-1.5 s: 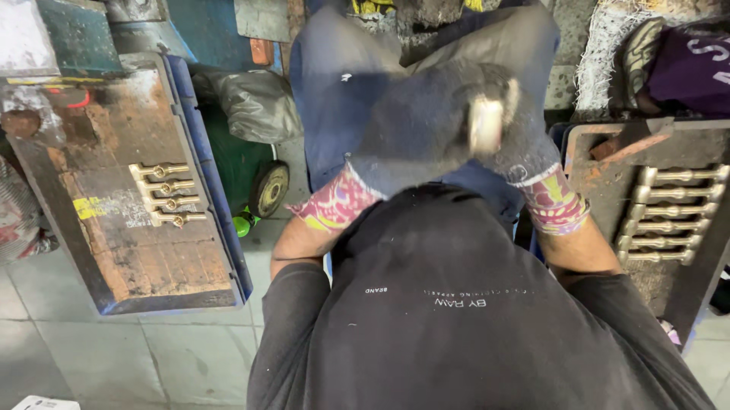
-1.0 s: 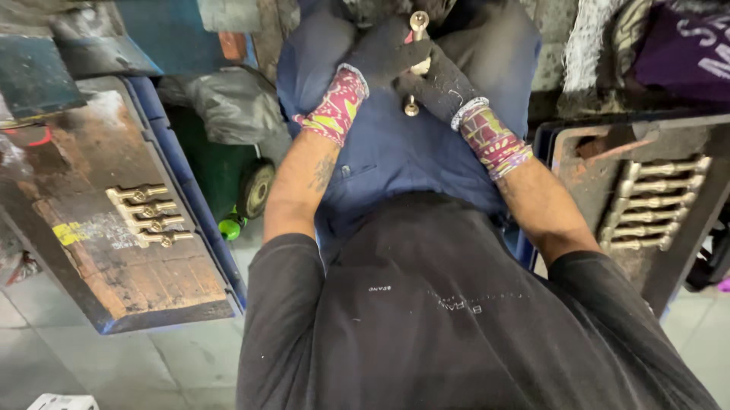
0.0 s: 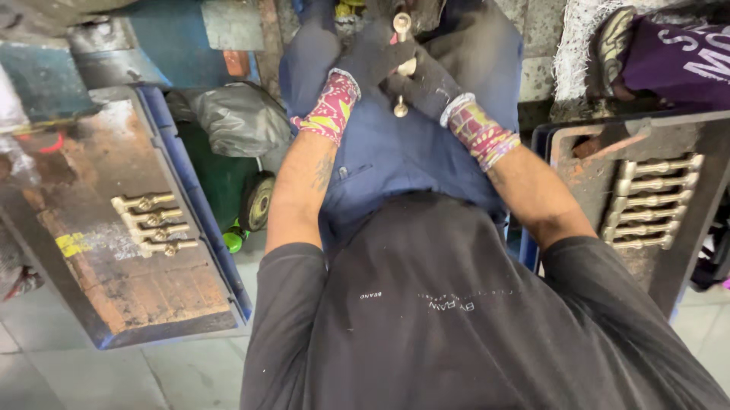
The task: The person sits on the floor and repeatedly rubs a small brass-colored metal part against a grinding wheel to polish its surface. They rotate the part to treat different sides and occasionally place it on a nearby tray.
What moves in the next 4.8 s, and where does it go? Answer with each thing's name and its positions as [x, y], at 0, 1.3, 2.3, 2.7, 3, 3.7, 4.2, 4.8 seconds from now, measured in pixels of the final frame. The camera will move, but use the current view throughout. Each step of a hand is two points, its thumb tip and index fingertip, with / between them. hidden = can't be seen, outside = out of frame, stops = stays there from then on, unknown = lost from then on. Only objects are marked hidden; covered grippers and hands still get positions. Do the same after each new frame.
brass T-shaped pipe fitting: [404, 65] [460, 84] [419, 66] [423, 53] [496, 156] [671, 193] [638, 229] outside
small pink cloth pad: [394, 39] [429, 100] [411, 46] [401, 64] [438, 85] [553, 148] [558, 115] [508, 114]
left hand: [416, 45]/[405, 38] [453, 104]/[440, 64] [432, 57]/[423, 63] [430, 63]/[416, 30] [474, 157]/[505, 113] [568, 156]/[579, 126] [569, 128]/[566, 99] [515, 116]/[510, 91]
right hand: [390, 78]/[390, 55] [446, 98]/[460, 54] [404, 83]/[416, 60] [407, 73]/[421, 45] [493, 98]/[505, 57] [658, 179]/[644, 180] [646, 222]/[640, 231] [697, 186]/[713, 175]

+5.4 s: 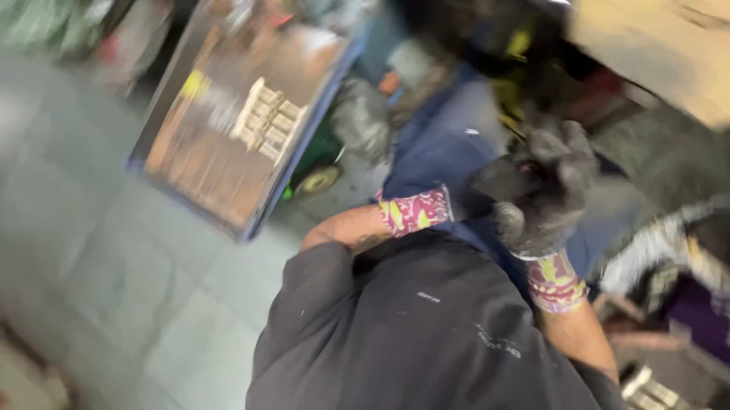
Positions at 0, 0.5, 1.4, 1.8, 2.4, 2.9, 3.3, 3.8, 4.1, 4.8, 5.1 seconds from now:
brass T-shaped pipe fitting: [282, 106] [239, 172] [213, 212] [205, 160] outside outside outside [483, 23] stops
reddish-brown polishing compound bar: [668, 115] [668, 115] [668, 115] [668, 115] [668, 115] outside outside [510, 50] [499, 44] [516, 25] [516, 26]
small pink cloth pad: [507, 165] [220, 102] [231, 220] [269, 150] [581, 82] [513, 22] [492, 46] [476, 55] [468, 60] [475, 59] [473, 63]
left hand: [524, 172]/[534, 154] [247, 113]/[243, 105] [231, 207]/[235, 217] [286, 143]/[286, 132] [619, 110]/[603, 56] [547, 16]/outside [518, 57]/[501, 36] [491, 64]/[478, 54] [481, 70]/[471, 69] [486, 74]/[477, 66] [487, 77]/[475, 72]
right hand: [493, 204]/[562, 146] [486, 119]/[510, 90] [458, 95]/[462, 70] [419, 108]/[421, 55] [591, 94]/[621, 26] outside outside [498, 44]/[515, 17] [486, 22]/[495, 4] [498, 40]/outside [499, 43]/outside

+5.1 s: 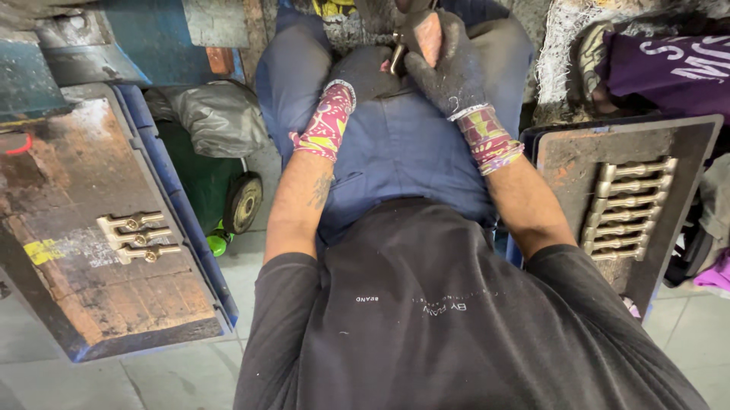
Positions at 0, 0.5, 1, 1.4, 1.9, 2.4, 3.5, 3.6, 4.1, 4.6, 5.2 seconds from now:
brass T-shaped pipe fitting: [397, 55] [398, 42] [362, 53] [431, 81] [446, 102] [418, 52] [429, 42] [430, 43] [404, 38] [414, 44] [412, 43]
reddish-brown polishing compound bar: [427, 38] [576, 78] [603, 136] [593, 153] stops
small pink cloth pad: [386, 65] [382, 59] [351, 74] [413, 100] [414, 91] [403, 67] [417, 71] [418, 73] [396, 72] [405, 77] [405, 79]
left hand: [398, 82]/[387, 73] [394, 66]/[379, 55] [376, 67]/[358, 32] [452, 119]/[438, 75] [400, 98]/[391, 58] [426, 66]/[413, 77] [432, 57]/[423, 71] [434, 59]/[419, 76] [410, 52]/[404, 65] [420, 55]/[414, 60] [420, 56]/[418, 65]
right hand: [411, 56]/[442, 15] [605, 57]/[634, 48] [585, 141]/[644, 139] [481, 134]/[505, 86] [435, 137]/[438, 105] [431, 81]/[442, 53] [426, 61]/[447, 49] [427, 62]/[449, 52] [411, 57]/[425, 39] [419, 62]/[433, 46] [414, 62]/[427, 42]

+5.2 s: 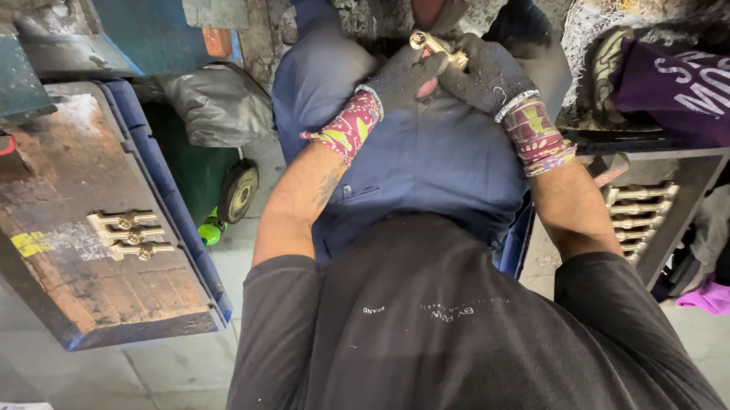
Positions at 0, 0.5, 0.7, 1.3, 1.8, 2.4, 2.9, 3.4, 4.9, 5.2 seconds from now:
brass T-shaped pipe fitting: [438, 48] [424, 39] [448, 95] [530, 206] [449, 52] [450, 79] [435, 78] [442, 81] [417, 64] [426, 61]
small pink cloth pad: [427, 84] [413, 74] [417, 77] [428, 85] [438, 92] [425, 91] [426, 58] [436, 60] hidden hidden
left hand: [445, 62]/[441, 70] [430, 48]/[422, 60] [449, 112]/[444, 83] [548, 210]/[552, 172] [449, 61]/[455, 61] [444, 102]/[434, 72] [450, 73]/[430, 70] [459, 73]/[443, 62] [397, 95]/[389, 78] [408, 81]/[412, 57]
right hand: [440, 70]/[454, 48] [428, 67]/[434, 51] [459, 127]/[476, 84] [543, 218]/[583, 174] [458, 76]/[487, 58] [452, 113]/[474, 80] [432, 90]/[432, 81] [433, 90]/[436, 78] [405, 83]/[405, 77] [412, 81]/[416, 69]

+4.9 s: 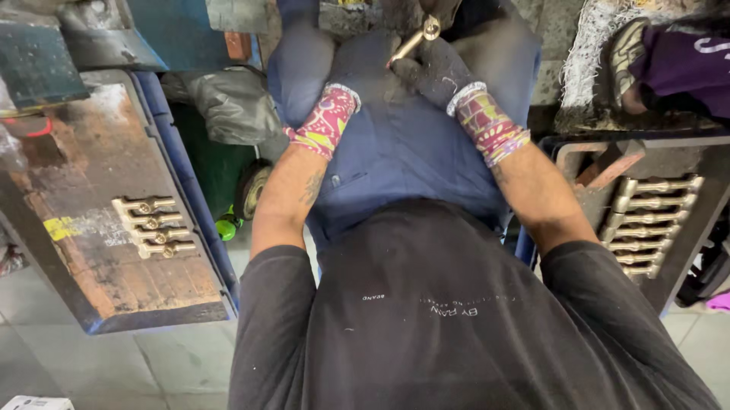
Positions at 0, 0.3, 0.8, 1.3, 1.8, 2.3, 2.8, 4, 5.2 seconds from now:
brass T-shaped pipe fitting: [411, 44] [419, 41] [418, 39] [420, 37] [413, 42] [434, 71] [469, 102] [407, 51] [450, 94]
small pink cloth pad: hidden hidden hidden hidden hidden hidden hidden [394, 63] [412, 107]
left hand: [394, 77]/[385, 61] [403, 62]/[405, 37] [399, 64]/[396, 48] [400, 63]/[396, 46] [397, 67]/[392, 52] [392, 94]/[396, 67] [420, 119]/[431, 89] [406, 85]/[395, 56] [415, 114]/[421, 86]
right hand: [397, 62]/[398, 57] [404, 59]/[409, 49] [403, 59]/[404, 50] [406, 55]/[409, 45] [401, 60]/[405, 56] [415, 99]/[425, 77] [450, 122]/[465, 95] [399, 66]/[407, 54] [437, 110]/[454, 75]

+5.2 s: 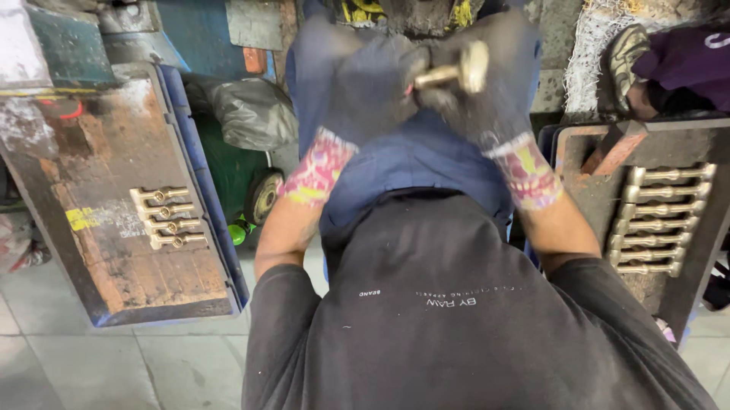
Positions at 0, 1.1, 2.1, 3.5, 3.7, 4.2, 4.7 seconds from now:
brass T-shaped pipe fitting: [445, 75] [465, 86] [428, 32] [425, 37] [416, 29] [429, 34] [426, 36]
small pink cloth pad: [408, 88] [409, 71] [416, 56] [419, 70] [411, 66] [420, 68] [421, 71]
left hand: [412, 95]/[416, 66] [430, 87]/[428, 53] [436, 46]/[431, 57] [436, 49]/[440, 50] [423, 41]/[427, 40] [434, 46]/[439, 45] [436, 46]/[440, 46]
right hand: [433, 93]/[449, 58] [459, 90]/[451, 82] [437, 59]/[450, 48] [424, 62]/[442, 44] [420, 51]/[434, 38] [427, 58]/[446, 44] [426, 59]/[443, 47]

